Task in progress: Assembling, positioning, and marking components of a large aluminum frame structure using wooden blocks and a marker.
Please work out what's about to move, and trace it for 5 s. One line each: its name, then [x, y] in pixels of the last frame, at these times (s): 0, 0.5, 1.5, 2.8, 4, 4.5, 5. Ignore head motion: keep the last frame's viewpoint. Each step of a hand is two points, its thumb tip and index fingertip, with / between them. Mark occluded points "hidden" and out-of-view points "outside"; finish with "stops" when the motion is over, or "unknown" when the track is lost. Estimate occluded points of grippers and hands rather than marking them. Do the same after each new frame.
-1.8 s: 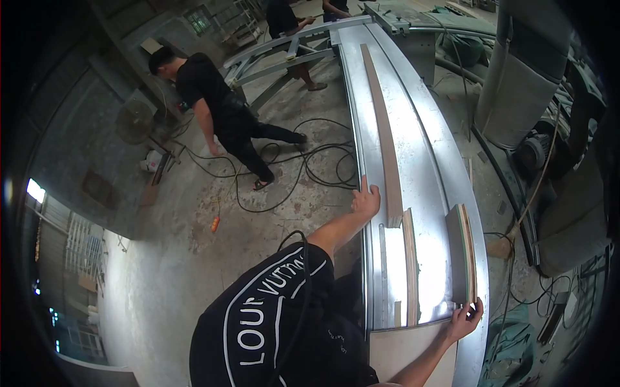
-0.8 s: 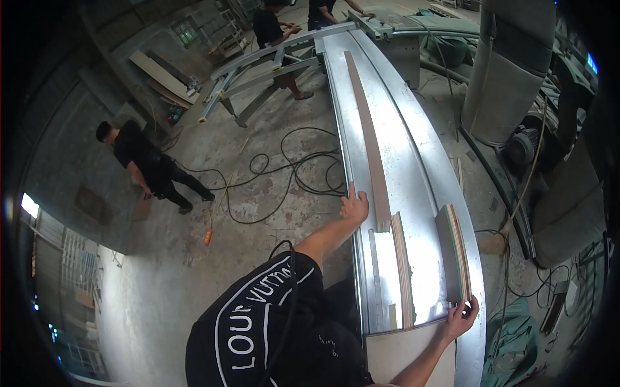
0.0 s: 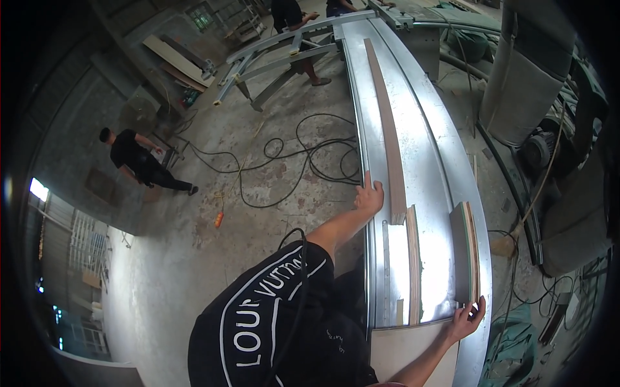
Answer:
short plywood board with green-striped edge: [466, 252] [465, 252] [466, 253] [478, 249] stops
right hand: [470, 305]/[483, 298] [467, 304]/[483, 298] [471, 303]/[485, 297] [486, 300]/[498, 292] stops

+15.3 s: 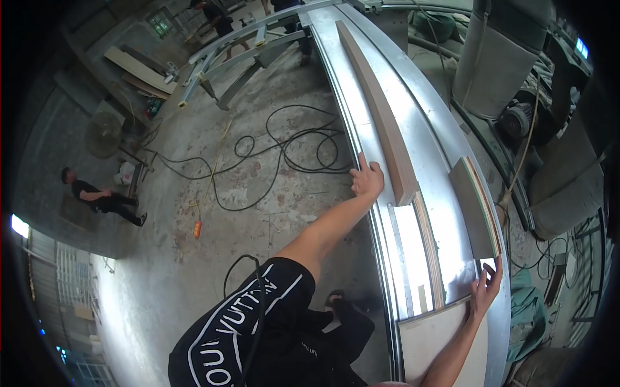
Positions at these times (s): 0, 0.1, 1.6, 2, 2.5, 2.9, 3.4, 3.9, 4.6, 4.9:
short plywood board with green-striped edge: [476, 207] [476, 206] [449, 137] [419, 101] [410, 83] [387, 67] [365, 39] [346, 19] [338, 15] [338, 15]
left hand: [372, 163]/[359, 154] [372, 163]/[359, 155] [376, 170]/[364, 161] [382, 175]/[368, 165] [394, 181]/[381, 168] [391, 182]/[379, 168] [360, 185]/[368, 172] [321, 169]/[322, 167] [328, 191]/[330, 189] [332, 208]/[335, 205]
right hand: [485, 271]/[499, 255] [485, 272]/[499, 256] [472, 181]/[480, 172] [451, 134]/[456, 127] [442, 112]/[447, 110] [420, 91]/[427, 90] [384, 56]/[391, 56] [360, 36]/[367, 33] [379, 92]/[381, 70] [394, 124]/[398, 99]

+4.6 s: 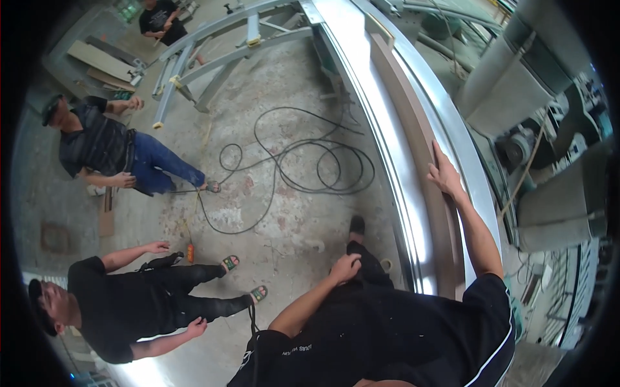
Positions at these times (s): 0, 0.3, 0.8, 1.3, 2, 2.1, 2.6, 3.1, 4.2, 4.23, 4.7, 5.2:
left hand: [359, 262]/[359, 256] [364, 279]/[365, 272] [371, 279]/[372, 273] [399, 285]/[400, 278] [404, 319]/[419, 303] [405, 322]/[420, 307] [386, 338]/[401, 322] [355, 357]/[357, 345] [360, 352]/[358, 341] [360, 351]/[358, 341] [349, 346]/[347, 338] [351, 347]/[349, 342]
right hand: [430, 170]/[436, 139] [443, 221]/[453, 194] [445, 243]/[455, 218] [456, 286]/[460, 267] [468, 315]/[473, 309] [459, 319]/[465, 313] [464, 306]/[469, 305] [471, 300]/[473, 297] [465, 309]/[471, 300] [468, 312]/[474, 304] [484, 342]/[491, 338] [484, 343]/[488, 340]

